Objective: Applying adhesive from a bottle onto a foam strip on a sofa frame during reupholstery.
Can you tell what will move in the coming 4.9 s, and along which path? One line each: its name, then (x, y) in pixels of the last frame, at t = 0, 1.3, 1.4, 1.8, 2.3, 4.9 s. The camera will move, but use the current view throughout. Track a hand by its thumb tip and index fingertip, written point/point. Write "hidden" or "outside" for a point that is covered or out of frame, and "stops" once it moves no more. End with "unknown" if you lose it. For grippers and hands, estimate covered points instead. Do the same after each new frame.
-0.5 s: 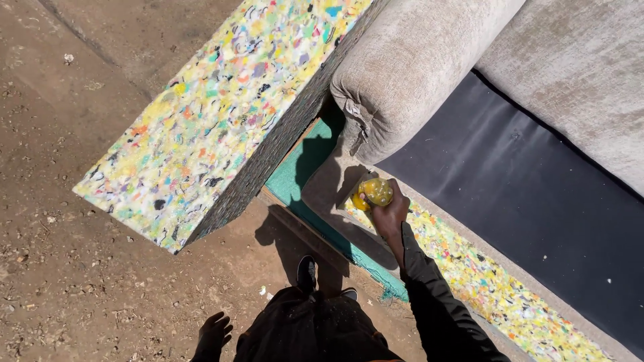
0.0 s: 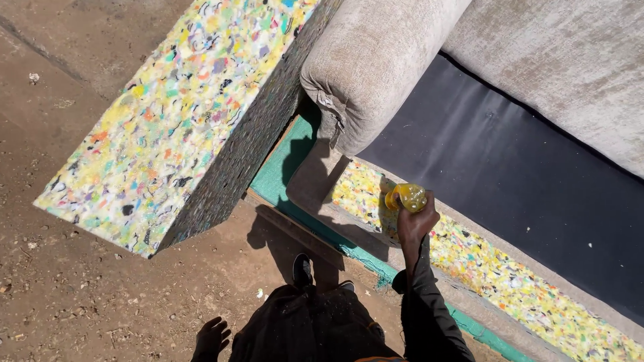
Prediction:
yellow plastic adhesive bottle: (406, 197) (387, 211) (388, 209) (396, 206) (454, 250) (456, 192)
left hand: (226, 320)/(224, 315) (225, 297)/(223, 289) (230, 300)/(227, 293) (233, 312)/(231, 307) (231, 307)/(229, 306) (227, 285)/(229, 272)
right hand: (398, 195)/(413, 196) (381, 211)/(391, 205) (382, 208)/(392, 205) (395, 204)/(401, 203) (444, 241)/(464, 248) (448, 196)/(468, 191)

